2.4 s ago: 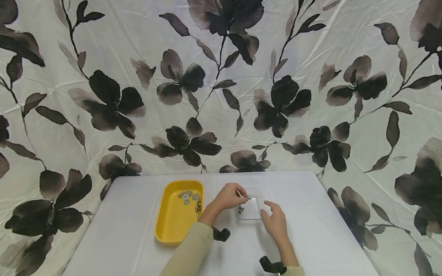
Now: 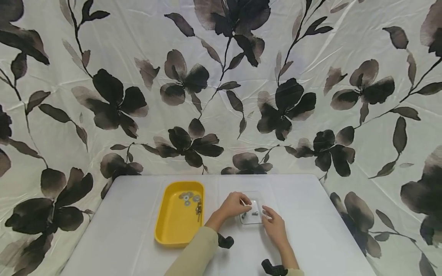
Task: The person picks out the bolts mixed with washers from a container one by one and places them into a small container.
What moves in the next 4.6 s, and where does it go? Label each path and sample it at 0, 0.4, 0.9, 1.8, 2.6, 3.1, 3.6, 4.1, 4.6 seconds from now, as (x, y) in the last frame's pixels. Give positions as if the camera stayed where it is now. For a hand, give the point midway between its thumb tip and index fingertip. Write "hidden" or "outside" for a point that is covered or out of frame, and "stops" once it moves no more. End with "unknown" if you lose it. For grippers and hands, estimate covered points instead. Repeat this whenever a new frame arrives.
left hand: (244, 205) (241, 204) (232, 206) (207, 206) (192, 207) (187, 207) (184, 207) (184, 204) (185, 201)
right hand: (256, 210) (256, 210) (256, 210) (254, 206) (228, 204) (216, 207) (203, 210) (195, 215) (192, 220)

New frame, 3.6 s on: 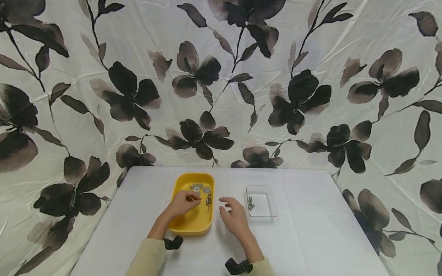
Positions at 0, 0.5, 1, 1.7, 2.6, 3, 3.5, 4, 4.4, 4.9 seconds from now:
small metal bolt: hidden hidden hidden hidden (207, 204) (206, 203) (207, 201) (206, 199) (208, 196) (216, 193)
left hand: (195, 199) (194, 195) (195, 192) (203, 196) (200, 202) (200, 202) (201, 199) (200, 197) (201, 196) (209, 192)
right hand: (213, 202) (205, 206) (202, 211) (202, 211) (202, 211) (202, 212) (203, 211) (203, 210) (204, 210) (214, 204)

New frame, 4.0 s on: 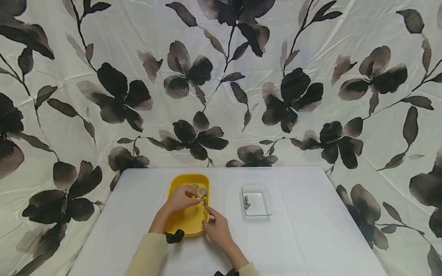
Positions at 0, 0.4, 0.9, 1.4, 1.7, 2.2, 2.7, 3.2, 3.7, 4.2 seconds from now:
small metal bolt: (201, 199) (203, 197) (211, 194) (224, 192) (230, 192) (240, 192) (246, 194) (252, 193) (257, 194) (258, 196)
left hand: (195, 198) (196, 197) (205, 192) (217, 192) (224, 191) (233, 192) (239, 193) (244, 193) (248, 195) (251, 196)
right hand: (199, 211) (200, 210) (209, 204) (223, 201) (234, 200) (249, 199) (258, 199) (260, 203) stops

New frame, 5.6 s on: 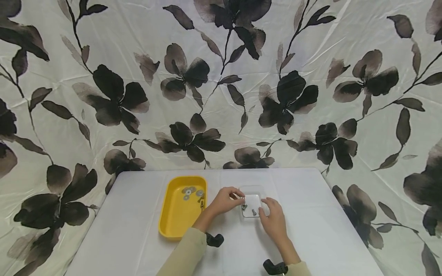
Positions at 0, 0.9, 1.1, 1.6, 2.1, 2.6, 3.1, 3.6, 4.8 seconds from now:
left hand: (238, 197) (219, 203) (213, 204) (197, 202) (193, 197) (194, 197) (193, 198) (192, 197) (191, 195)
right hand: (254, 203) (224, 205) (217, 206) (202, 209) (196, 213) stops

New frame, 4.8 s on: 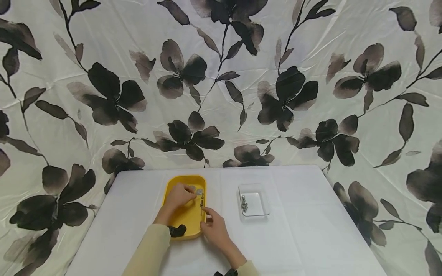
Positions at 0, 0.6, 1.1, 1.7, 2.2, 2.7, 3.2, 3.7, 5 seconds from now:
small metal bolt: (198, 195) (201, 190) (208, 188) (223, 189) (232, 191) (240, 194) (246, 195) (249, 195) (248, 214)
left hand: (190, 194) (192, 190) (198, 188) (213, 189) (222, 191) (230, 192) (235, 193) (238, 195) (241, 199)
right hand: (196, 213) (203, 206) (222, 200) (233, 198) (243, 198) (252, 199) (258, 201) (258, 204) (258, 205)

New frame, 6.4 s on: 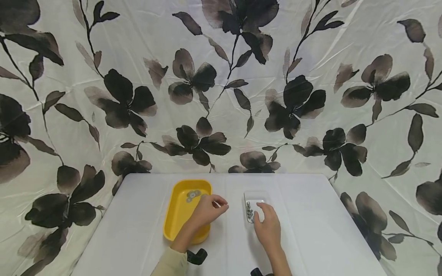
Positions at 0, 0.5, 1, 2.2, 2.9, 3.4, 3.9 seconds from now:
left hand: (221, 204) (209, 207) (201, 205) (198, 201) (202, 198) (202, 198) (199, 199)
right hand: (249, 207) (227, 204) (212, 209) (200, 217) stops

